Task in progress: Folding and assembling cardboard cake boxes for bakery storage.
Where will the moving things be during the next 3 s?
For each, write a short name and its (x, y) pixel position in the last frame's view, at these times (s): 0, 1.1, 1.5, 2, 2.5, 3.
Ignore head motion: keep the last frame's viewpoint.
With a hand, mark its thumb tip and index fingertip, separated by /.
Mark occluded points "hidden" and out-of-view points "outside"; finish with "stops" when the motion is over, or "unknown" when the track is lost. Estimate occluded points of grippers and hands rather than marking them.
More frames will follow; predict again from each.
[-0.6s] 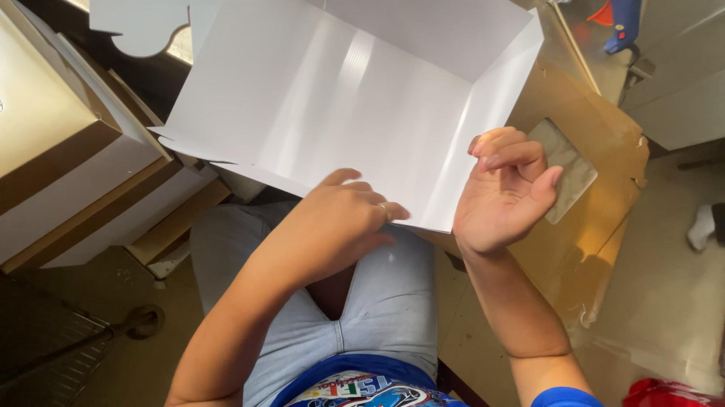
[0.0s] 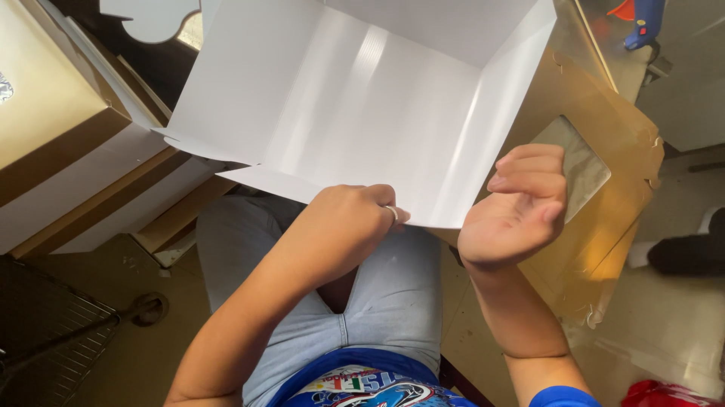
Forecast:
white cardboard cake box: (365, 107) (368, 106) (369, 105) (356, 93) (387, 89) (388, 79)
left hand: (395, 223)/(393, 220) (429, 224)/(397, 233) (394, 230)/(404, 223) (388, 207)/(417, 183) (392, 212)/(425, 195) (386, 211)/(407, 205)
right hand: (552, 205)/(502, 184) (501, 188)/(481, 174) (494, 154)/(465, 167) (434, 217)/(453, 193) (435, 221)/(466, 209) (416, 214)/(438, 210)

